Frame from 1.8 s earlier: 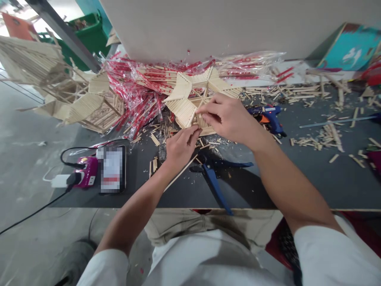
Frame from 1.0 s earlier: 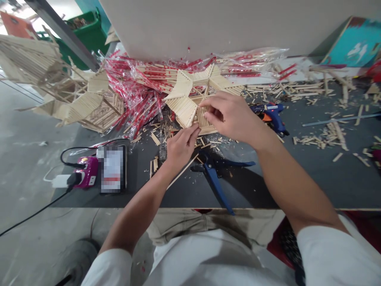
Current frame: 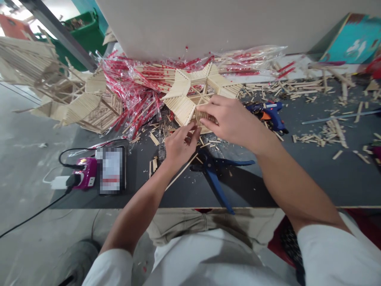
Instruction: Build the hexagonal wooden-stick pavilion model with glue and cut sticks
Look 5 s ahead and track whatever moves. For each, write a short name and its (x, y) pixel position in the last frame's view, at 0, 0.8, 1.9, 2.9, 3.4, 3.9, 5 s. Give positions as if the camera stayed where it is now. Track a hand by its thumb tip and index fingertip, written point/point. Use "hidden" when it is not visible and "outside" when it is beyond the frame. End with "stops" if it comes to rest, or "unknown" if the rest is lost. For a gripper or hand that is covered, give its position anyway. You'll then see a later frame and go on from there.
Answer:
long wooden stick: (182, 172) (182, 172) (182, 172) (182, 172) (182, 172) (182, 172) (171, 188)
left hand: (199, 130)/(197, 124) (198, 130)/(196, 127) (196, 132)/(198, 124) (199, 130)/(196, 128) (190, 130)/(190, 132) (191, 129)/(184, 126) (190, 132)/(189, 127)
right hand: (203, 119)/(195, 115) (201, 117)/(203, 115) (208, 107)/(201, 106) (204, 108)/(201, 111) (207, 172)/(211, 182) unknown

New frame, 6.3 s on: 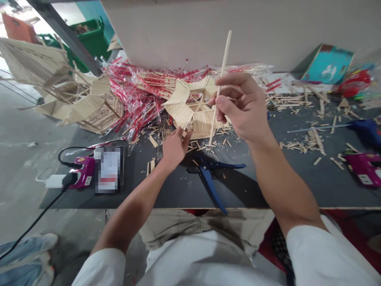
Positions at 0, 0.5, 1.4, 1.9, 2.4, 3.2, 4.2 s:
long wooden stick: (220, 87) (196, 132) (198, 148) (197, 149) (196, 150) hidden (195, 149)
left hand: (190, 133)/(186, 131) (199, 140)/(201, 147) (207, 149)/(202, 148) (205, 151)/(201, 150) (205, 151)/(201, 150) (183, 154)/(181, 154) (195, 150)/(191, 154)
right hand: (217, 98)/(219, 86) (195, 137)/(192, 127) (198, 117)/(200, 118) (199, 118)/(199, 118) (198, 118)/(200, 119) (204, 120)/(205, 120) (196, 130)/(202, 133)

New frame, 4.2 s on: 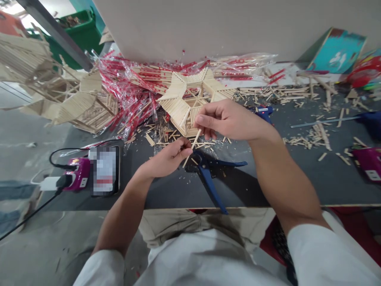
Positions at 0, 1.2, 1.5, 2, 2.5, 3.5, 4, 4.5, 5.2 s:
short wooden stick piece: hidden (191, 118) (189, 116) (181, 116) (182, 116) (183, 112) (182, 111) (180, 113) (179, 112)
left hand: (192, 149)/(189, 153) (195, 127)/(198, 137) (191, 122)/(191, 135) (186, 118)/(188, 128) (188, 118)/(187, 134) (186, 118)/(189, 133) (186, 120)/(188, 133) (184, 126)/(185, 131) (184, 125)/(186, 133)
right hand: (192, 128)/(199, 131) (197, 109)/(195, 110) (196, 110)/(196, 112) (196, 125)/(191, 104) (195, 125)/(191, 105) (187, 104)/(185, 103) (186, 108)/(186, 103) stops

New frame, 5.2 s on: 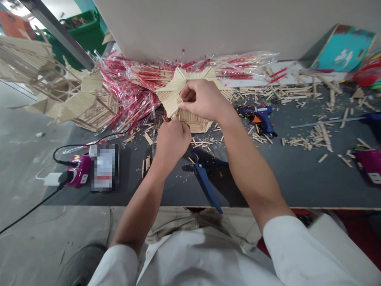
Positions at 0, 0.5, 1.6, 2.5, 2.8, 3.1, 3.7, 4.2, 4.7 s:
blue-handled cutter: (205, 172) (205, 172) (205, 172) (205, 172) (205, 172) (205, 172) (212, 169) (218, 161) (218, 154)
short wooden stick piece: (176, 112) (175, 114) (202, 148) (201, 151) (201, 151) (205, 145) (200, 143) (198, 140) (199, 133)
left hand: (181, 124)/(183, 132) (181, 124)/(182, 133) (197, 156)/(196, 155) (200, 156)/(197, 159) (198, 155)/(197, 158) (196, 152)/(198, 151) (192, 150)/(198, 147) (188, 148)/(193, 148) (187, 142)/(193, 138)
right hand: (182, 108)/(184, 102) (194, 73)/(196, 59) (201, 147)/(206, 151) (201, 148)/(206, 152) (202, 148)/(206, 152) (207, 140)/(212, 146) (213, 184)/(222, 160) (225, 170)/(220, 166) (220, 163)/(217, 164)

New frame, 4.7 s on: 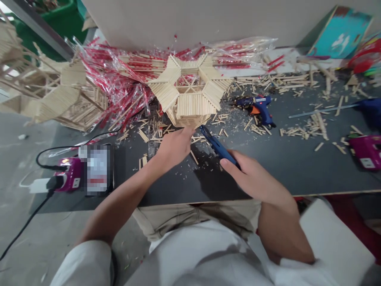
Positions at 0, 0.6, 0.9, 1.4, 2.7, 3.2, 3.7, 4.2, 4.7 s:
blue-handled cutter: (219, 149) (214, 149) (210, 149) (208, 146) (206, 148) (206, 148) (205, 147) (205, 146) (208, 153)
short wooden stick piece: (197, 127) (194, 129) (194, 130) (194, 134) (194, 136) (195, 137) (194, 137) (195, 138) hidden
left hand: (185, 138)/(191, 133) (182, 140)/(185, 137) (184, 137)/(185, 136) (189, 144)/(191, 140) (187, 148)/(191, 143) (187, 147)/(190, 144) (185, 151)/(190, 144) (187, 147)/(189, 143) (180, 155)/(181, 152)
right hand: (221, 158)/(217, 158) (218, 159)/(218, 166) (215, 160)/(212, 164) (213, 159)/(212, 163) (209, 161)/(205, 157) (209, 161)/(205, 157) (208, 158)/(212, 168) (207, 159)/(216, 169) (213, 169)/(222, 172)

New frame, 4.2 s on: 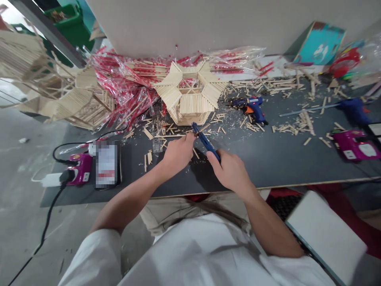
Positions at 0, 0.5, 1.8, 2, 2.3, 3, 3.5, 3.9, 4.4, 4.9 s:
blue-handled cutter: (205, 141) (208, 148) (222, 157) stops
blue hot glue gun with orange trigger: (253, 106) (253, 106) (253, 106) (253, 106) (253, 106) (254, 106) (258, 98) (279, 62) (229, 42) (226, 44)
short wooden stick piece: (196, 135) hidden (214, 134) (196, 142) (198, 142) (178, 107) (185, 80) (184, 80) hidden hidden
left hand: (189, 143)/(191, 140) (183, 149)/(184, 148) (195, 146)/(194, 136) (199, 151)/(197, 135) (199, 152)/(200, 138) (187, 119)/(181, 102) (190, 86)/(181, 78) (191, 85)/(183, 78) (178, 109)/(173, 96) (180, 115)/(177, 101)
right hand: (208, 152)/(216, 163) (213, 161)/(221, 166) (214, 130)/(216, 130) (195, 140)/(197, 140) (197, 142)/(199, 141) (251, 114)/(260, 105) (257, 112)/(263, 104) (255, 85)/(272, 71) (223, 67)/(232, 48) (224, 67)/(229, 53)

